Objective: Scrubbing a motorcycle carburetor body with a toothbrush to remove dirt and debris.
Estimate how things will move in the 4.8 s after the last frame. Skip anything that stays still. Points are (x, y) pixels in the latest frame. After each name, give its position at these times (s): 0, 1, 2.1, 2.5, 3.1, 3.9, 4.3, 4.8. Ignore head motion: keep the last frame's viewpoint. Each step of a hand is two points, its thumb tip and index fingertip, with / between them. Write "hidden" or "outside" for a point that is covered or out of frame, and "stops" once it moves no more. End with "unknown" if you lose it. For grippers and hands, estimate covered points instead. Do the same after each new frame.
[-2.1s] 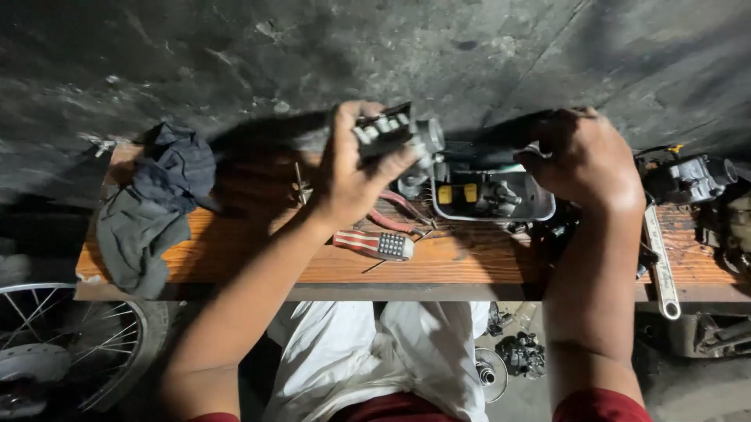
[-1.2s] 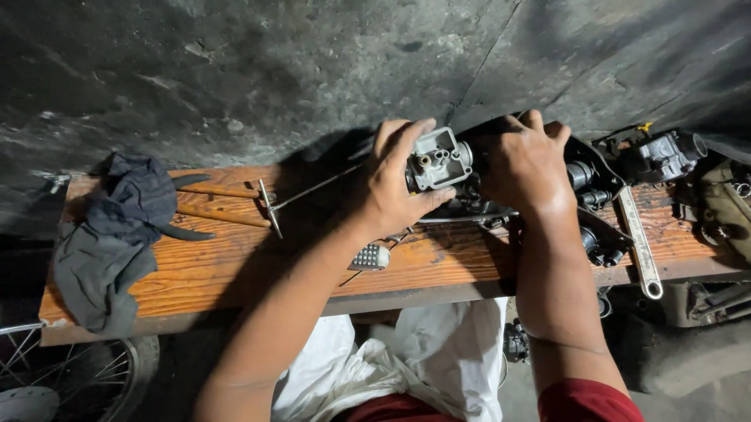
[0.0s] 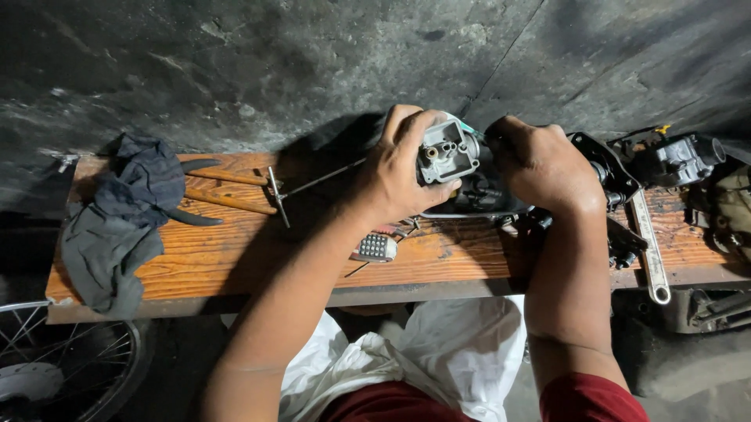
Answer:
silver metal carburetor body: (447, 154) (407, 142) (416, 152) stops
white and green toothbrush: (473, 131) (486, 114) (488, 132) (503, 116) (480, 142) (477, 144) (483, 135) (489, 130)
left hand: (455, 185)/(441, 117) (427, 173)/(400, 105) (441, 179)/(407, 117) (440, 172)/(410, 115) (439, 171)/(414, 118) (440, 174)/(414, 124) stops
right hand: (498, 150)/(491, 138) (504, 135)/(497, 124) (506, 125)/(513, 131) (524, 109)/(526, 127) (486, 140)/(503, 139) (467, 149)/(493, 142) (494, 136)/(513, 132) (495, 127)/(508, 134)

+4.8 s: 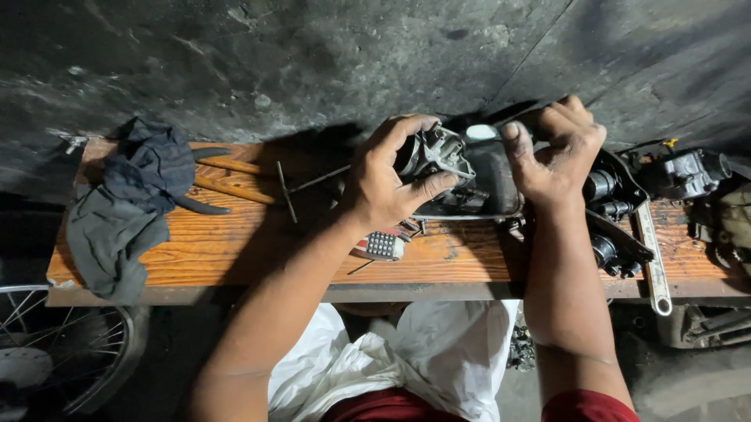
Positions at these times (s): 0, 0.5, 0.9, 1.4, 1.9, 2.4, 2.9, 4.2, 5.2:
silver metal carburetor body: (433, 157) (438, 156) (441, 157) (446, 164) (446, 163) (447, 166) (448, 165) (425, 140) (420, 136)
white and green toothbrush: (505, 135) (497, 127) (495, 132) (501, 144) (506, 151) (511, 138) (508, 136) (496, 130) (499, 129)
left hand: (457, 179)/(433, 124) (457, 180)/(434, 123) (458, 184)/(434, 129) (455, 197)/(441, 139) (452, 196)/(439, 137) (453, 200)/(443, 142) (454, 198)/(445, 143) (431, 172)/(420, 122) (430, 163)/(411, 117)
right hand: (512, 132)/(524, 140) (507, 123)/(521, 144) (501, 126)/(515, 141) (506, 138)/(516, 148) (510, 145)/(520, 148) (516, 129)/(525, 140) (513, 137)/(533, 143) (497, 121)/(540, 145) (507, 123)/(531, 137)

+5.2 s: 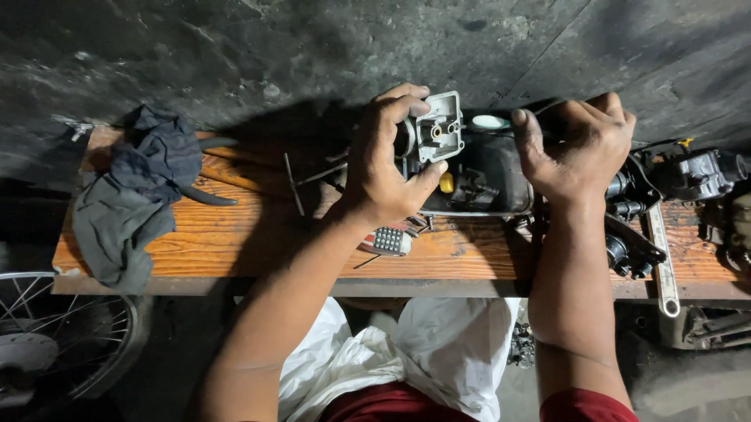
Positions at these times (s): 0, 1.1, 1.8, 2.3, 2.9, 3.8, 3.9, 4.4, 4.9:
silver metal carburetor body: (433, 129) (441, 135) (440, 138) (441, 152) (448, 161) (451, 158) (452, 156) (448, 159) (442, 149)
white and green toothbrush: (512, 124) (500, 137) (515, 131) (498, 145) (494, 154) (503, 145) (509, 139) (496, 150) (517, 141)
left hand: (442, 158)/(425, 110) (449, 166)/(436, 116) (448, 170)/(434, 116) (450, 181)/(447, 130) (459, 191)/(456, 131) (455, 190)/(451, 131) (453, 188)/(447, 128) (457, 190)/(454, 132) (454, 176)/(445, 129)
right hand: (520, 118)/(544, 133) (505, 128)/(523, 147) (523, 116)/(559, 150) (504, 142)/(534, 143) (500, 157)/(513, 146) (510, 143)/(522, 140) (519, 137)/(534, 134) (503, 150)/(516, 146) (527, 134)/(544, 150)

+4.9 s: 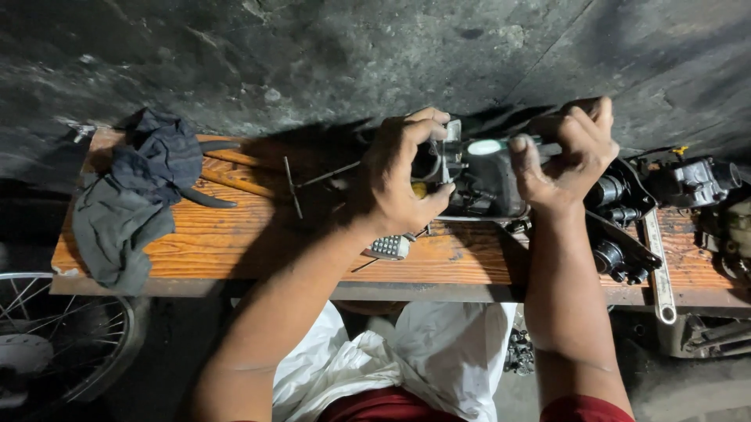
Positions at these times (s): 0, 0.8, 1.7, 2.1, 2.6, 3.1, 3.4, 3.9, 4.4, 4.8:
silver metal carburetor body: (438, 154) (424, 146) (420, 144) (430, 144) stops
white and green toothbrush: (512, 147) (472, 150) (495, 137) (488, 146) (517, 130) (510, 121) (486, 148) (512, 129) (509, 120) (485, 149)
left hand: (450, 180)/(441, 134) (444, 163)/(420, 100) (455, 161)/(413, 95) (459, 166)/(431, 102) (454, 162)/(431, 102) (453, 163)/(433, 106) stops
right hand: (522, 140)/(538, 155) (480, 148)/(496, 145) (497, 132)/(511, 133) (488, 143)/(501, 138) (513, 134)/(528, 132) (514, 119)/(530, 120) (495, 144)/(512, 142) (512, 126)/(524, 127) (511, 125)/(548, 135) (486, 153)/(509, 149)

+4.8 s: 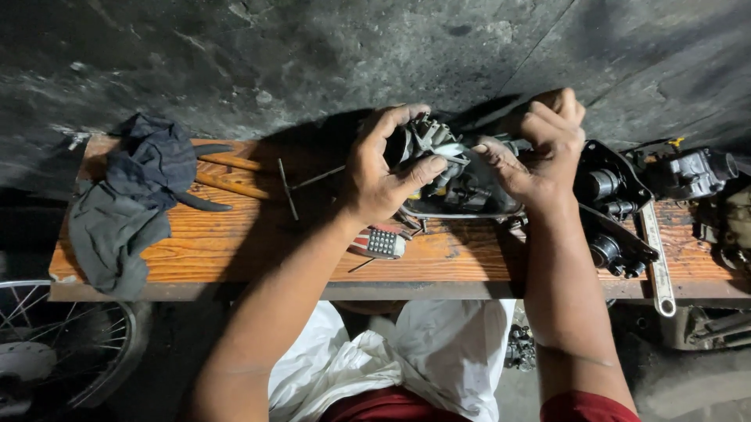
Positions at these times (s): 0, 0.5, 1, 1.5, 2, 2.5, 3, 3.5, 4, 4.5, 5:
white and green toothbrush: (478, 148) (491, 142) (503, 119) (482, 141) (474, 147) (474, 146) (505, 133) (489, 139) (479, 150) (508, 131) (500, 132)
left hand: (444, 162)/(425, 108) (444, 166)/(426, 109) (436, 161)/(421, 107) (442, 169)/(425, 111) (445, 171)/(426, 115) (445, 173)/(428, 117) (437, 174)/(431, 123) (435, 172)/(441, 131) (435, 171)/(434, 123) (437, 175)/(420, 116) (436, 175)/(423, 117)
right hand: (478, 151)/(503, 147) (498, 141)/(516, 136) (509, 126)/(540, 119) (494, 140)/(526, 142) (475, 144)/(525, 156) (478, 151)/(497, 150) (517, 128)/(551, 145) (487, 128)/(532, 149) (483, 148)/(498, 149) (516, 116)/(540, 131) (521, 122)/(547, 136)

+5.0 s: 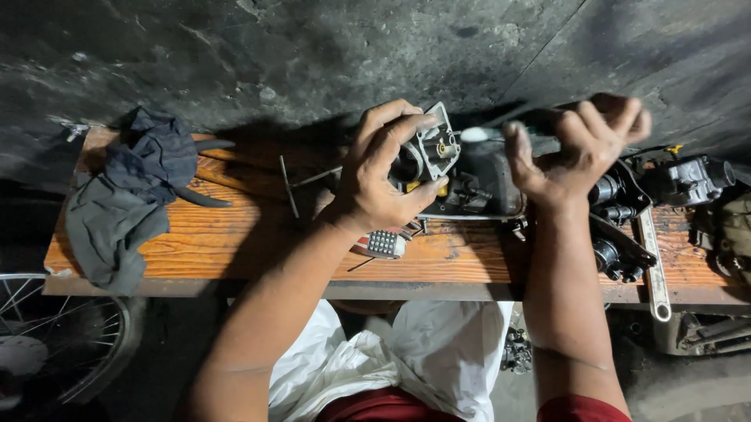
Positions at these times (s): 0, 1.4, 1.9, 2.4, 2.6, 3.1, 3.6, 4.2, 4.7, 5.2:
silver metal carburetor body: (429, 144) (439, 154) (435, 153) (436, 146) (438, 152) (438, 153) (424, 136) (423, 136) (420, 140) (420, 157)
white and green toothbrush: (502, 135) (485, 134) (490, 134) (514, 120) (493, 129) (498, 128) (497, 126) (486, 148) (474, 137) (496, 128)
left hand: (438, 177)/(428, 118) (443, 184)/(444, 128) (445, 180)/(442, 124) (441, 174)/(445, 124) (442, 179)/(446, 131) (444, 182)/(448, 132) (433, 165)/(422, 108) (402, 144)/(410, 101) (442, 176)/(407, 107) (430, 183)/(412, 120)
right hand: (523, 126)/(548, 140) (485, 128)/(510, 130) (498, 134)/(515, 126) (516, 118)/(535, 122) (493, 125)/(514, 130) (498, 126)/(520, 127) (504, 115)/(529, 119) (469, 145)/(503, 135) (478, 129)/(517, 147) (501, 117)/(527, 129)

